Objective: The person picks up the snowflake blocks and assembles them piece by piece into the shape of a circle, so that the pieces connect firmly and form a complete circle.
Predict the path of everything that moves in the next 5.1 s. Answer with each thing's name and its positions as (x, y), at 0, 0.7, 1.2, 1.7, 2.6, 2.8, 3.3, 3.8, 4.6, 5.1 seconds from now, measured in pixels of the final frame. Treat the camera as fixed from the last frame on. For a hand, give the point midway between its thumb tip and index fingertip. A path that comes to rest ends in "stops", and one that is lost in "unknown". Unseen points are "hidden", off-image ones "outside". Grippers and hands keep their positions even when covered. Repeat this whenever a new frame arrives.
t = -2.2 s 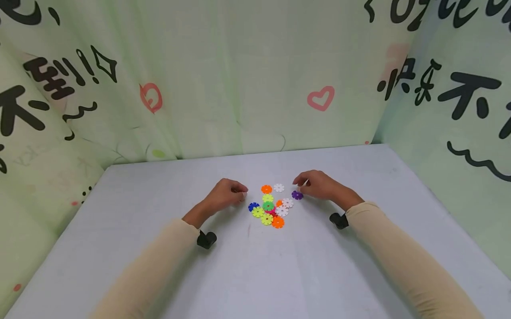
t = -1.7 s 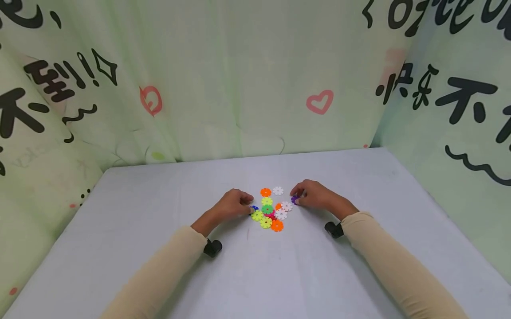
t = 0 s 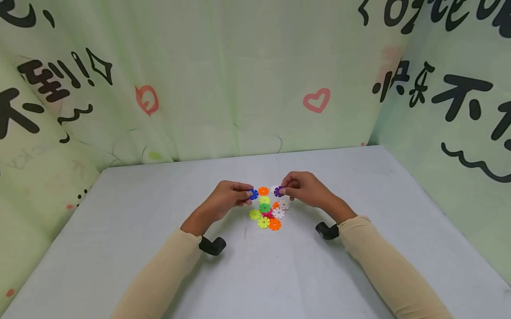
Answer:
blue snowflake block: (253, 195) (261, 199) (260, 201) (257, 201) (247, 202) (243, 199) (246, 202) stops
purple snowflake block: (279, 191) (267, 195) (267, 197) (262, 196) (252, 193) (250, 197) stops
green snowflake block: (265, 208) (265, 208) (265, 208) (265, 208) (265, 208) (265, 208) (265, 207) (266, 200) (262, 190) (259, 190)
right hand: (288, 190) (276, 194) (275, 198) (271, 198) (273, 203) (273, 206) (273, 206) (274, 197) (270, 188) (267, 189)

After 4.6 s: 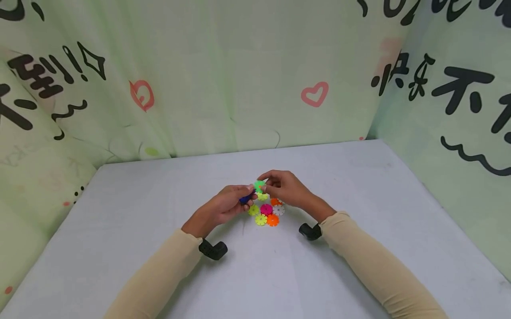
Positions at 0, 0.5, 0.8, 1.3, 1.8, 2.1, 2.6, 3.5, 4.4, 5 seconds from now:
blue snowflake block: (244, 200) (242, 200) (241, 201) (237, 203) (237, 208) (232, 209) (233, 210) (239, 213) stops
purple snowflake block: (251, 196) (248, 196) (247, 197) (244, 199) (244, 201) (240, 203) (239, 203) hidden hidden hidden
green snowflake block: (259, 186) (256, 186) (255, 188) (251, 193) (253, 196) (248, 196) (244, 197) (250, 200) stops
white snowflake block: hidden hidden hidden hidden (284, 200) (284, 201) (280, 198) (261, 195) (257, 196) (254, 197)
right hand: (267, 184) (265, 186) (263, 187) (271, 193) (287, 197) (290, 202) (286, 196) (271, 190) (268, 194) (264, 195)

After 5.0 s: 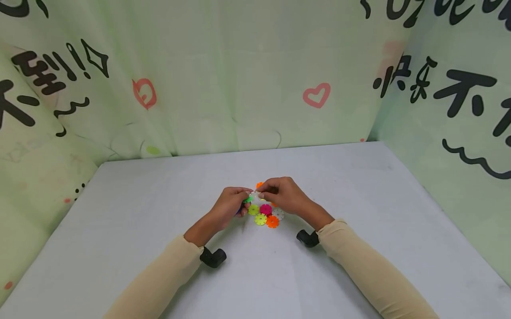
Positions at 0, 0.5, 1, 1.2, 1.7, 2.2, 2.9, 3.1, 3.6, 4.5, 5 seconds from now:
blue snowflake block: (238, 213) (235, 213) (235, 216) (236, 219) (239, 222) (242, 223) (243, 223) (242, 221) (240, 221) (238, 224) (235, 228)
purple snowflake block: hidden hidden (238, 208) (238, 210) (242, 213) (246, 214) (247, 214) (246, 213) (242, 212) (239, 215) (236, 219)
green snowflake block: (248, 200) (245, 200) (241, 200) (240, 200) (244, 205) (249, 206) (250, 206) (248, 205) (246, 205) (241, 206) (238, 211)
white snowflake block: (255, 197) (253, 193) (246, 192) (246, 192) (251, 197) (256, 198) (256, 198) (254, 198) (251, 197) (245, 198) (241, 204)
orange snowflake block: (276, 203) (276, 203) (276, 203) (276, 201) (278, 192) (270, 189) (262, 192) (262, 190) (259, 192) (250, 189) (248, 196)
right hand: (265, 194) (265, 194) (283, 198) (283, 200) (284, 197) (275, 190) (270, 187) (270, 187) (267, 188) (272, 206) (274, 204)

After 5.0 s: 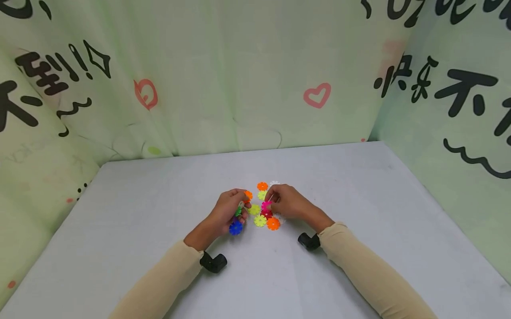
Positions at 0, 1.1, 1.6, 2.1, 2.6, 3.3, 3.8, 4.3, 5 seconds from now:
blue snowflake block: (236, 228) (237, 229) (235, 230) (237, 233) (240, 234) (245, 236) (246, 236) stops
purple snowflake block: (236, 219) (239, 220) (238, 221) (237, 224) (237, 226) (240, 229) stops
green snowflake block: (239, 211) (242, 211) (242, 212) (237, 214) (236, 216) (235, 221) stops
orange snowflake block: (248, 196) (252, 199) (251, 201) (247, 199) (245, 201) (241, 203) (242, 205) stops
pink snowflake block: (267, 205) (259, 194) (257, 196) (254, 195) (252, 194) (247, 196) (249, 198) stops
white snowflake block: (275, 183) (275, 183) (275, 183) (275, 183) (275, 183) (273, 186) (274, 189) (265, 187) (257, 191)
right hand: (275, 203) (269, 195) (268, 198) (273, 196) (282, 183) (280, 186) (280, 185) (272, 183) (265, 186)

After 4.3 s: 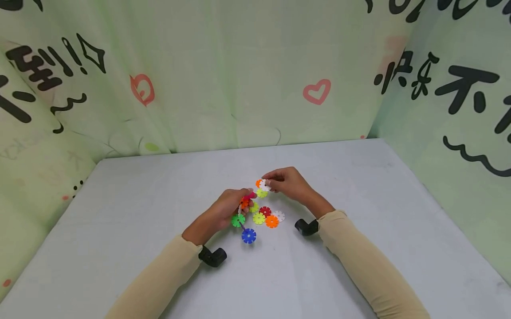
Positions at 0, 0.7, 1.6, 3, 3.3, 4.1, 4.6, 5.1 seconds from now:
purple snowflake block: (244, 228) (243, 227) (248, 226) (247, 237) (246, 237) (244, 236) (245, 236) (240, 238)
green snowflake block: (238, 221) (237, 219) (241, 219) (239, 231) (238, 230) (237, 230) (237, 230) (232, 231)
white snowflake block: (240, 211) (240, 210) (242, 209) (238, 219) (237, 219) (236, 219) (236, 219) (232, 221)
orange snowflake block: (245, 203) (244, 203) (246, 202) (242, 211) (241, 211) (239, 211) stops
pink snowflake block: (251, 196) (250, 195) (250, 197) (244, 204) (244, 203) (243, 204) stops
white snowflake block: (264, 184) (256, 189) (255, 187) (250, 196) (251, 196) (248, 197) (249, 198) (246, 200)
right hand: (271, 180) (264, 184) (265, 182) (270, 195) (271, 194) (271, 188) (267, 192) (264, 196)

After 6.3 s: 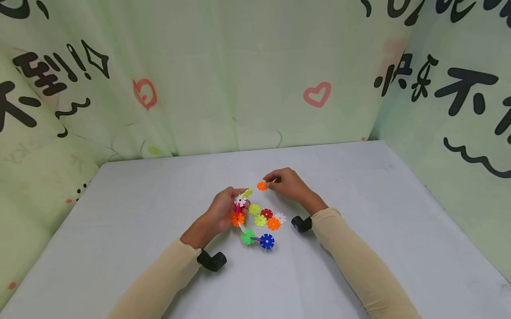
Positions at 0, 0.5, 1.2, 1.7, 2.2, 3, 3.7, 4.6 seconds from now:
blue snowflake block: (267, 241) (268, 241) (269, 239) (271, 238) (271, 239) (270, 238) (270, 243) (274, 250)
purple snowflake block: (257, 239) (259, 240) (259, 238) (262, 237) (261, 239) (261, 237) (261, 244) (263, 250)
green snowflake block: (248, 237) (249, 238) (249, 237) (252, 236) (251, 237) (251, 236) (251, 244) (253, 250)
white snowflake block: (242, 228) (243, 229) (243, 228) (246, 228) (244, 229) (244, 228) (243, 237) (246, 241)
orange snowflake block: (237, 219) (238, 220) (237, 220) (240, 220) (240, 220) (238, 221) (236, 229) (239, 233)
pink snowflake block: (238, 209) (238, 210) (237, 211) (241, 210) (240, 211) (238, 211) (235, 220) (239, 223)
white snowflake block: (240, 200) (241, 203) (240, 203) (244, 204) (244, 205) (240, 203) (238, 211) (243, 214)
yellow snowflake block: (247, 193) (247, 196) (246, 195) (250, 195) (249, 197) (244, 197) (242, 203) (247, 206)
orange snowflake block: (262, 186) (262, 186) (261, 187) (258, 186) (256, 190) (252, 188) (249, 197) (253, 200)
orange snowflake block: (273, 223) (273, 223) (273, 223) (273, 223) (273, 223) (273, 223) (274, 223) (268, 202)
right hand: (272, 183) (270, 183) (270, 184) (267, 183) (264, 186) (270, 192) (280, 217) (277, 200)

